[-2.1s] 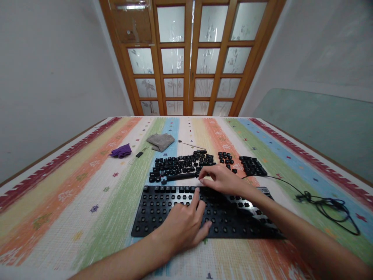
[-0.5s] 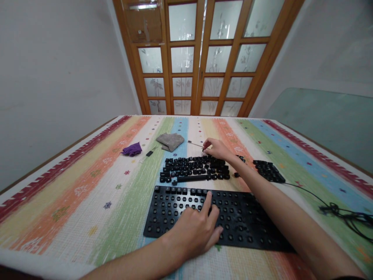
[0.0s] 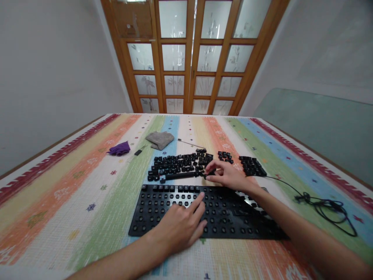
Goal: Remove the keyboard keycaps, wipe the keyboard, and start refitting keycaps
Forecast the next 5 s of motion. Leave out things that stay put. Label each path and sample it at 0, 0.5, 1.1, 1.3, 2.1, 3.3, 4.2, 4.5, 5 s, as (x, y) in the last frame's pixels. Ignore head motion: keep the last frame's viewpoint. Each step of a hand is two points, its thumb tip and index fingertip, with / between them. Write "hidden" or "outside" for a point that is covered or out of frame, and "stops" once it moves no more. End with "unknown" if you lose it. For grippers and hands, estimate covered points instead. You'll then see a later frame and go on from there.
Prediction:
black keycap: (205, 177) (206, 188) (208, 189) (207, 189) hidden hidden hidden hidden hidden
black keycap: (198, 151) (198, 151) (198, 151) (198, 151) (198, 151) (193, 145) (209, 179) (211, 186) (210, 189)
left hand: (204, 224)/(203, 206) (204, 223)/(202, 209) (212, 215)/(206, 199) (212, 212)/(207, 200) (213, 210)/(207, 205) (214, 207)/(212, 194) (213, 208)/(211, 197) stops
right hand: (206, 178)/(206, 173) (207, 189)/(205, 186) (209, 190)/(206, 189) (208, 190)/(205, 189) (210, 168)/(205, 167) (193, 145)/(191, 146) (209, 179)/(208, 183) (213, 189)/(207, 185) (213, 190)/(209, 187)

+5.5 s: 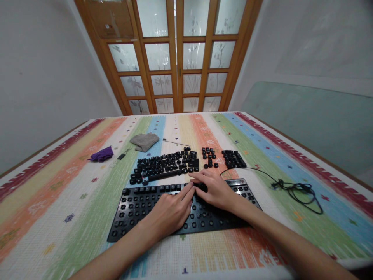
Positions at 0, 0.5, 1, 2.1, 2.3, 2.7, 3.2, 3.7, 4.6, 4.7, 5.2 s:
black keycap: (186, 149) (186, 149) (186, 149) (186, 153) (195, 175) (194, 184) (196, 182) stops
left hand: (191, 204)/(196, 191) (190, 204)/(196, 192) (192, 206)/(196, 194) (192, 207)/(192, 200) (192, 206)/(191, 201) (189, 202)/(188, 199) (196, 189)/(198, 183) (195, 187)/(197, 183) stops
right hand: (197, 187)/(187, 175) (197, 188)/(188, 181) (195, 155)/(191, 154) (189, 154)/(185, 153) (195, 176)/(193, 174) (197, 184)/(195, 183) (200, 185)/(195, 183) (200, 187)/(192, 182) (202, 185)/(194, 178) (202, 185)/(195, 178) (201, 186)/(198, 181)

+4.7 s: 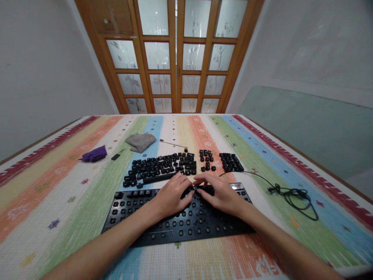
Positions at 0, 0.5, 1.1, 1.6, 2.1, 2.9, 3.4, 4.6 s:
black keycap: (186, 149) (186, 149) (186, 149) (186, 149) (185, 149) (194, 167) (198, 184) (199, 187)
left hand: (193, 193)/(196, 188) (193, 193)/(195, 190) (194, 193)/(197, 189) (196, 194)/(192, 191) (202, 203)/(194, 190) (200, 200)/(194, 191) (200, 200)/(194, 190) (193, 194)/(199, 190)
right hand: (199, 190)/(193, 182) (198, 190)/(195, 185) (198, 190)/(196, 189) (193, 158)/(192, 159) (186, 150)/(185, 151) (195, 168)/(195, 168) (200, 184)/(199, 184) (201, 188)/(200, 189)

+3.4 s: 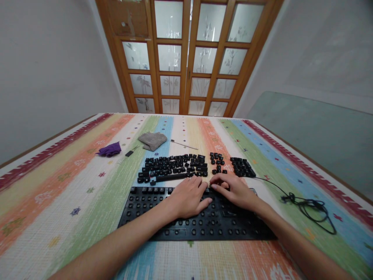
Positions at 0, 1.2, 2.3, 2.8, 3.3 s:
left hand: (213, 202)/(206, 191) (206, 195)/(212, 192) (147, 160)/(148, 158) stops

